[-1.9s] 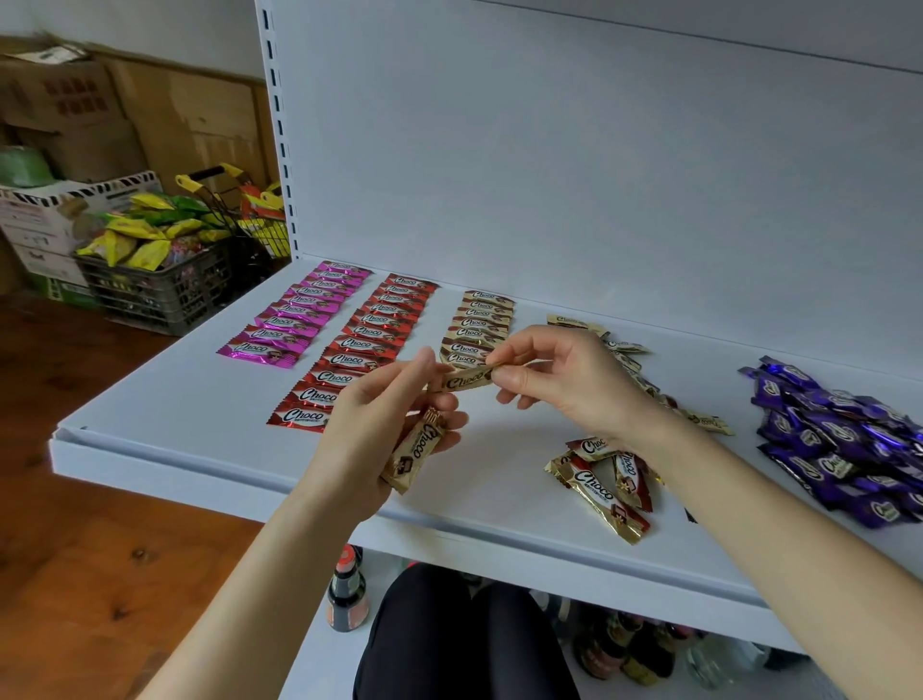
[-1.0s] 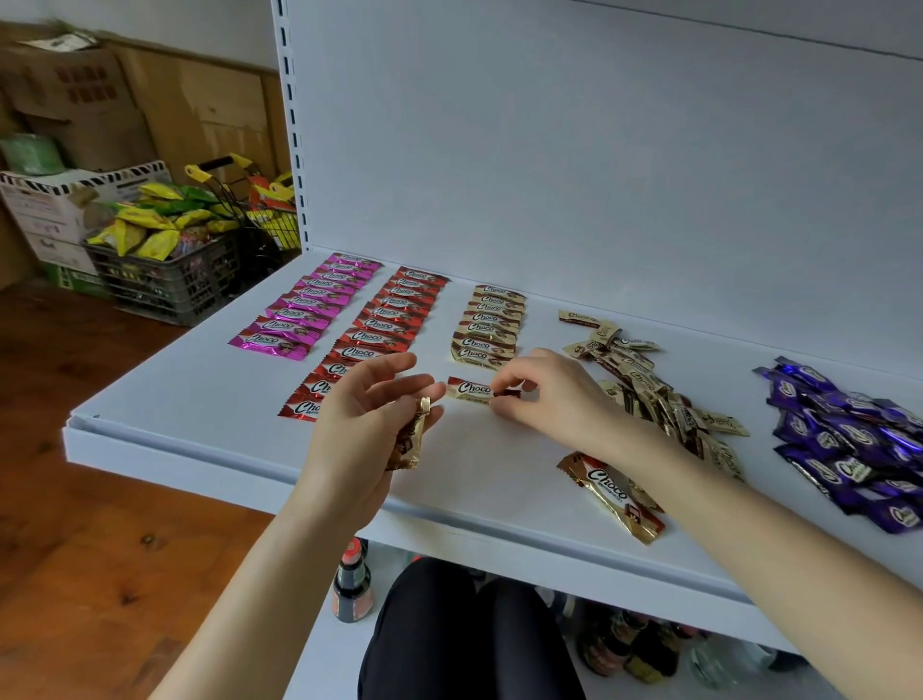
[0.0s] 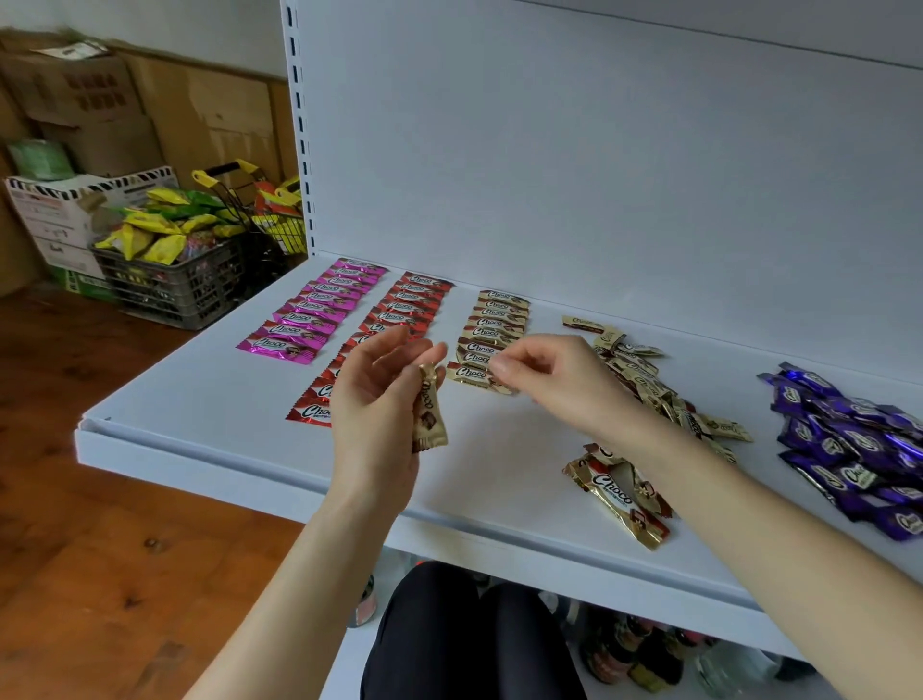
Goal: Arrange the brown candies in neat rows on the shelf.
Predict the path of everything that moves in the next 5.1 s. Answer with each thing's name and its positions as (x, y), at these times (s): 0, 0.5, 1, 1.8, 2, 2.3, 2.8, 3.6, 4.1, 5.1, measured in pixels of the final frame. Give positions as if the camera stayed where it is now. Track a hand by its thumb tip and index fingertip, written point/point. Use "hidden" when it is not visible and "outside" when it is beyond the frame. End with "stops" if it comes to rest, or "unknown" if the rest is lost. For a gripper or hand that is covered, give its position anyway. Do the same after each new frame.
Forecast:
gold-brown Choco candy: (427, 410) (481, 372) (477, 386) (465, 396) (466, 394) (472, 395) stops
gold-brown Choco candy: hidden hidden hidden hidden hidden hidden hidden (736, 443) (718, 394) (525, 406)
gold-brown Choco candy: hidden hidden hidden hidden hidden hidden hidden hidden (589, 409) (445, 433)
gold-brown Choco candy: hidden hidden hidden hidden hidden hidden hidden hidden (576, 386) (427, 404)
handful of gold-brown Choco candies: hidden hidden hidden hidden hidden hidden (632, 480) (648, 435) (534, 404) (389, 448)
left hand: (429, 359)/(415, 328) (458, 334)/(469, 350) (443, 378)/(447, 361) (472, 455)/(457, 472) (471, 456)/(457, 471) (470, 455)/(454, 469) (684, 523)/(634, 394) (658, 421)/(632, 409) (552, 358)/(562, 385) (400, 378)/(419, 398)
right hand: (486, 357)/(483, 370) (487, 385)/(495, 386) (502, 403)/(493, 389) (484, 402)/(480, 392) (486, 400)/(483, 389) (496, 386)/(494, 377) (702, 434)/(685, 425) (732, 431)/(732, 441) (696, 369)/(697, 366) (529, 393)/(530, 396)

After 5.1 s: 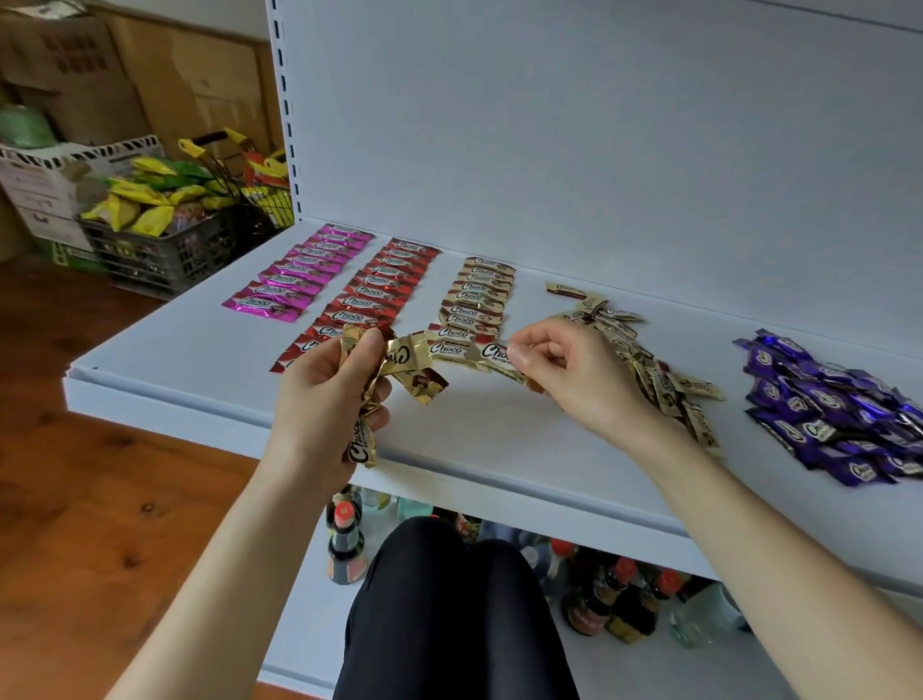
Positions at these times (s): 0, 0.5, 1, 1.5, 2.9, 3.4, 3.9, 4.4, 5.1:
gold-brown Choco candy: (500, 359) (487, 400) (448, 373) (444, 371) (459, 386) stops
gold-brown Choco candy: (421, 381) (416, 391) (392, 403) (394, 406) (445, 408) (435, 395) (436, 392) hidden hidden
gold-brown Choco candy: (404, 354) (394, 363) (364, 379) (367, 381) (380, 394) (356, 410) (363, 412) (468, 393) (588, 329)
handful of gold-brown Choco candies: (368, 395) (358, 410) (331, 431) (333, 432) (339, 437) (316, 454) (326, 457) (418, 439) (506, 376)
left hand: (378, 328)/(396, 348) (366, 341)/(387, 359) (331, 357)/(356, 377) (333, 360)/(360, 375) (355, 363)/(375, 377) (326, 378)/(347, 386) (337, 381)/(357, 393) (424, 353)/(460, 373) (540, 332)/(557, 333)
right hand: (505, 348)/(505, 350) (508, 407)/(504, 401) (468, 385)/(463, 377) (464, 381)/(458, 366) (464, 400)/(461, 389) (450, 401)/(452, 392) (462, 387)/(461, 383) (495, 372)/(493, 373) (606, 351)/(610, 313)

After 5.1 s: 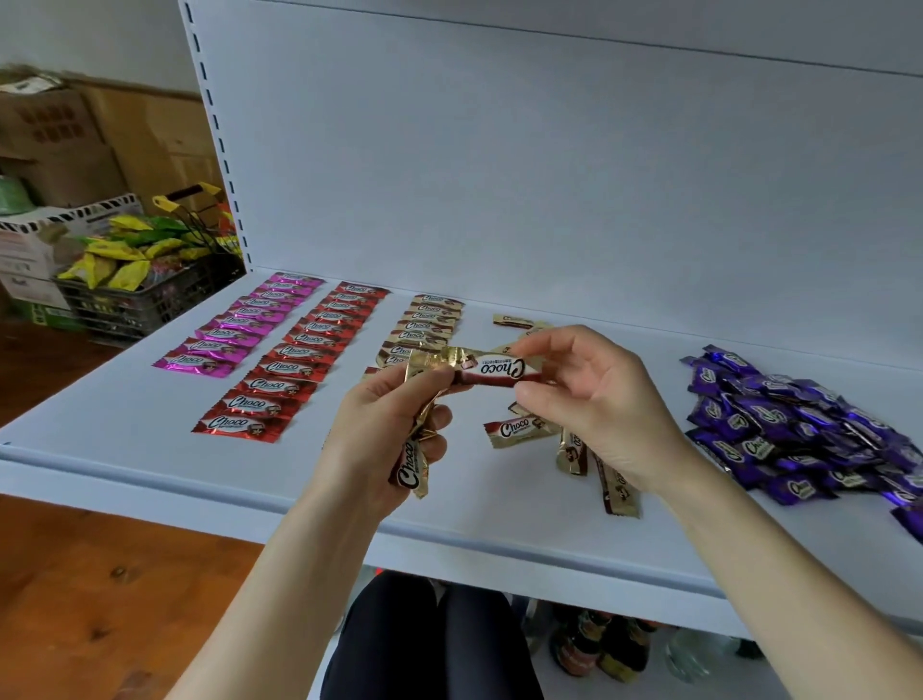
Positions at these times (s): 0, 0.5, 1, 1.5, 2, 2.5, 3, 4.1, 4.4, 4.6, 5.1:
gold-brown Choco candy: (495, 368) (502, 311) (499, 314) (474, 313) (478, 304) (488, 309) (475, 304) hidden hidden hidden (481, 307)
handful of gold-brown Choco candies: (418, 421) (419, 361) (403, 321) (397, 314) (390, 321) (389, 324) (391, 323) (457, 336) (457, 377) (450, 377) (413, 339)
gold-brown Choco candy: hidden hidden hidden hidden hidden hidden hidden (465, 345) (492, 309) (502, 306) (485, 318)
left hand: (450, 374)/(465, 374) (430, 314)/(445, 314) (406, 303)/(421, 284) (404, 298)/(414, 278) (400, 301)/(412, 282) (394, 301)/(409, 285) (398, 300)/(412, 285) (457, 271)/(466, 288) (471, 291)/(490, 313) (484, 319)/(491, 326) (427, 298)/(434, 302)
right hand: (514, 389)/(511, 352) (513, 306)/(503, 290) (494, 296)/(491, 296) (487, 321)/(486, 324) (487, 304)/(485, 306) (511, 307)/(501, 312) (494, 304)/(493, 311) (457, 295)/(466, 311) (515, 290)/(507, 300) (521, 290)/(514, 290) (501, 318)/(507, 313)

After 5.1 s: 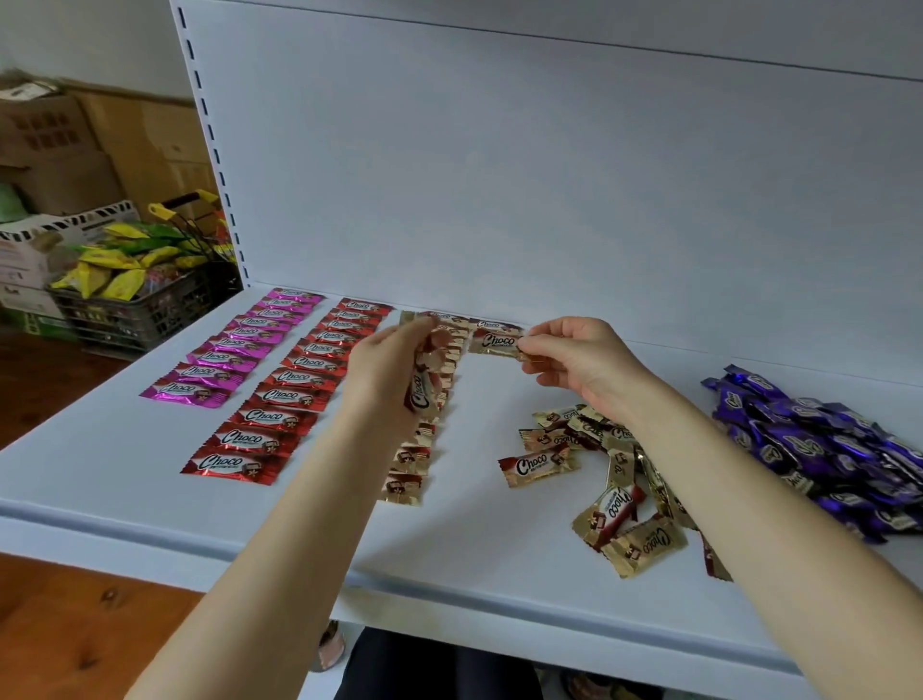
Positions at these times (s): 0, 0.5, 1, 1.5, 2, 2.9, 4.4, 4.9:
handful of gold-brown Choco candies: (423, 368) (423, 320) (414, 323) (397, 320) (399, 318) hidden hidden hidden
gold-brown Choco candy: (499, 343) (490, 360) (489, 341) stops
gold-brown Choco candy: hidden hidden hidden (408, 324) (420, 313) (469, 308) (481, 348) (481, 346)
gold-brown Choco candy: hidden hidden hidden (379, 304) (390, 303) (413, 299) (402, 298) (412, 298)
left hand: (438, 323)/(446, 329) (436, 299)/(438, 293) (428, 321)/(428, 308) (416, 323)/(409, 311) (430, 319)/(423, 315) (450, 321)/(448, 314) (412, 323)/(414, 305) (416, 320)/(417, 307)
right hand: (515, 344)/(523, 338) (501, 360)/(502, 361) (503, 340)/(500, 347) (498, 335)/(497, 341) (502, 323)/(502, 327) (482, 290)/(480, 278) (491, 352)/(489, 349) (490, 349)/(490, 346)

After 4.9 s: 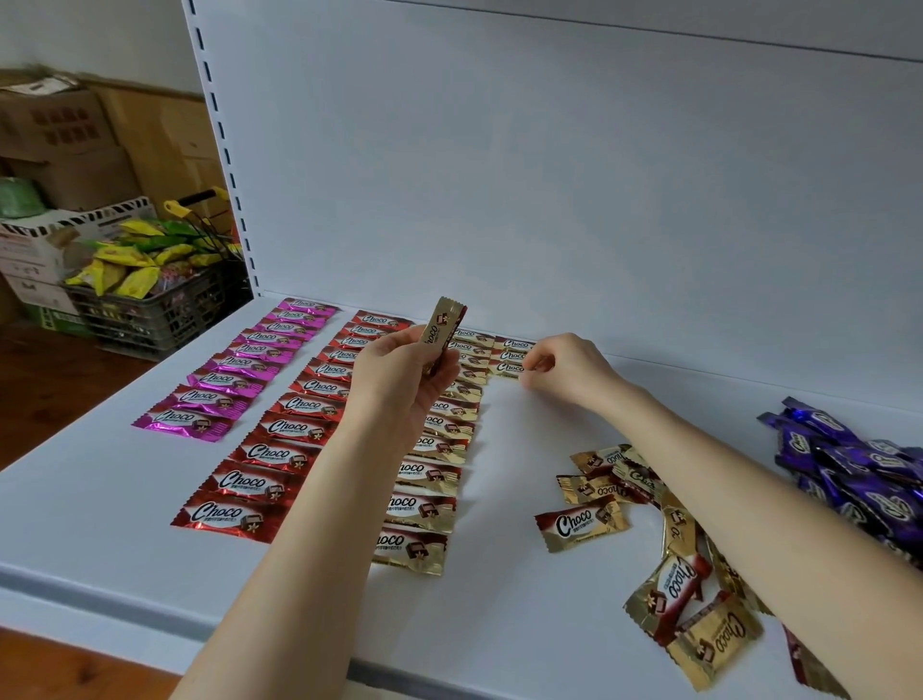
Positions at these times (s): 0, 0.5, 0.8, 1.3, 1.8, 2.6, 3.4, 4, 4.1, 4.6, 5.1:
gold-brown Choco candy: (443, 329) (464, 330) (487, 342) (506, 349) (526, 401) (512, 387) (510, 385) (518, 386) stops
handful of gold-brown Choco candies: hidden hidden hidden hidden hidden hidden hidden (672, 575) (672, 575) (641, 544) (642, 551)
gold-brown Choco candy: hidden hidden hidden hidden hidden hidden hidden hidden hidden (718, 535) (706, 514)
left hand: (442, 346)/(444, 331) (456, 348)/(454, 338) (457, 335)/(472, 331) (475, 357)/(472, 320) (457, 338)/(461, 336) (457, 351)/(452, 356) (463, 355)/(456, 357) (790, 629)/(624, 478) (773, 639)/(622, 468) (651, 523)/(616, 483) (661, 516)/(608, 512)
right hand: (520, 374)/(519, 370) (535, 328)/(530, 327) (510, 333)/(506, 320) (526, 363)/(524, 332) (533, 405)/(533, 389) (525, 381)/(529, 389) (523, 378)/(527, 386) (751, 472)/(754, 490) (755, 512)/(767, 535) (731, 556)/(744, 540) (744, 516)/(728, 507)

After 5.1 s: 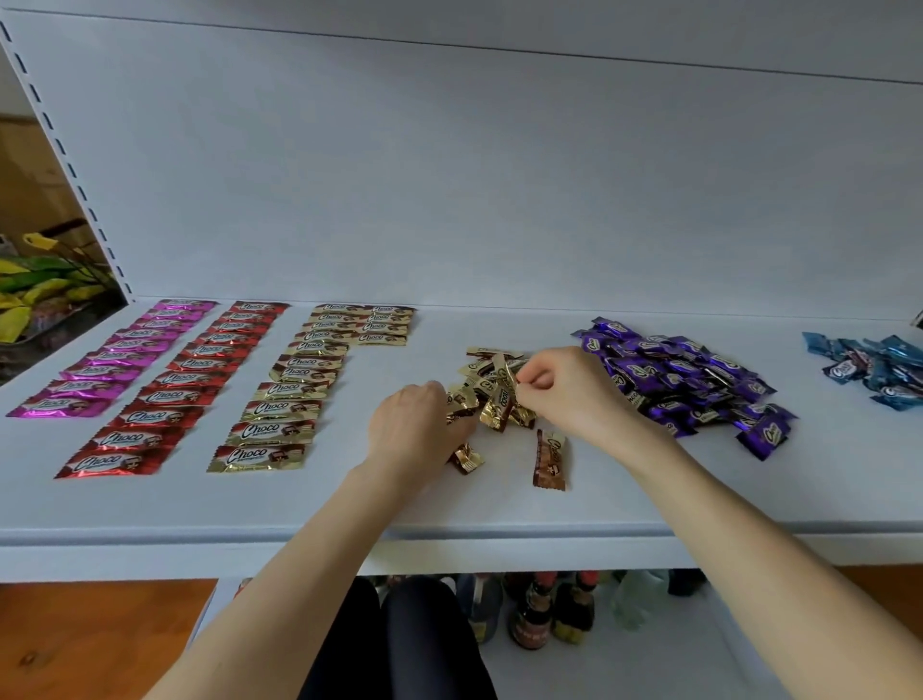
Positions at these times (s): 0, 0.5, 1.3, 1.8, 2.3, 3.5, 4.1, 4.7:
handful of gold-brown Choco candies: (460, 429) (426, 414) (341, 344) (303, 309) (254, 308) (252, 324) (257, 325) (273, 325)
gold-brown Choco candy: (500, 393) (495, 360) (409, 301) (343, 290) (385, 359) (364, 350) (363, 348) (335, 336)
left hand: (474, 403)/(434, 406) (438, 377)/(422, 389) (344, 309)/(354, 327) (328, 286)/(319, 283) (262, 287)/(261, 292) (258, 310)/(253, 300) (258, 310)/(254, 301) (280, 313)/(273, 304)
right hand: (522, 387)/(515, 385) (511, 342)/(516, 326) (432, 291)/(422, 295) (365, 311)/(360, 280) (386, 365)/(395, 350) (385, 350)/(381, 351) (384, 348)/(381, 348) (337, 305)/(332, 305)

